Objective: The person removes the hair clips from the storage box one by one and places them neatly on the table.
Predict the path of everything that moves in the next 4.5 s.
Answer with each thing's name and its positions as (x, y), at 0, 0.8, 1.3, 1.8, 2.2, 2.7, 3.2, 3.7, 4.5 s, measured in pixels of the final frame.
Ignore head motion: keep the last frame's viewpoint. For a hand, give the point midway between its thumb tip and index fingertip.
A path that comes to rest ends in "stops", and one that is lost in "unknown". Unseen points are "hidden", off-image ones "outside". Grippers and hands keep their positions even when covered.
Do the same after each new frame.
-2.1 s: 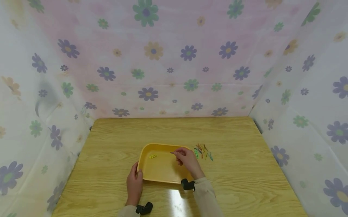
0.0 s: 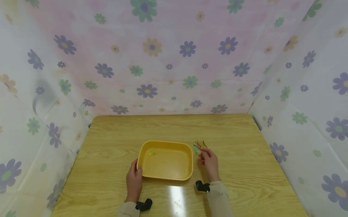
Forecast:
pink hair clip: (199, 149) (200, 154) (200, 154) (200, 154) (200, 154) (200, 155) (200, 156) (201, 157) hidden

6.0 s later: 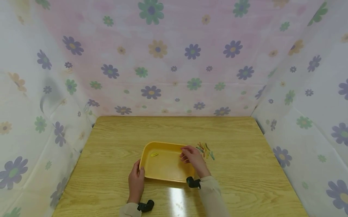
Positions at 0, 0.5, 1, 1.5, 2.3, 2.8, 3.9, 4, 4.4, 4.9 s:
right hand: (185, 149) (179, 149) (174, 149) (167, 152) (163, 153) (159, 154) (159, 159) (159, 159) (163, 161) (164, 161)

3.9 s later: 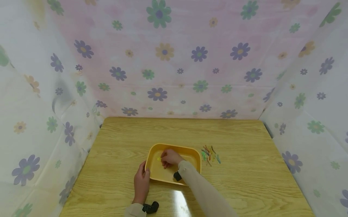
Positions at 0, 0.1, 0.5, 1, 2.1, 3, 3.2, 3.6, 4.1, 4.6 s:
yellow hair clip: (160, 159) (160, 159) (163, 162) (164, 161) (168, 152) (184, 152) (187, 153) (192, 152) (202, 150) (211, 155)
right hand: (164, 160) (164, 161) (168, 163) (169, 163) (172, 153) (188, 154) (191, 156) (197, 156) (205, 155) (213, 160)

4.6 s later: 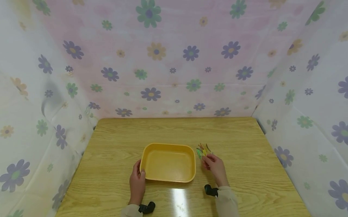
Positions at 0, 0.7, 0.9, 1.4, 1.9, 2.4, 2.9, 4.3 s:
yellow hair clip: (205, 153) (214, 159) (214, 159) (212, 159) (209, 160) stops
right hand: (208, 158) (218, 164) (218, 164) (217, 165) (215, 164) (215, 164) (214, 168) (212, 167)

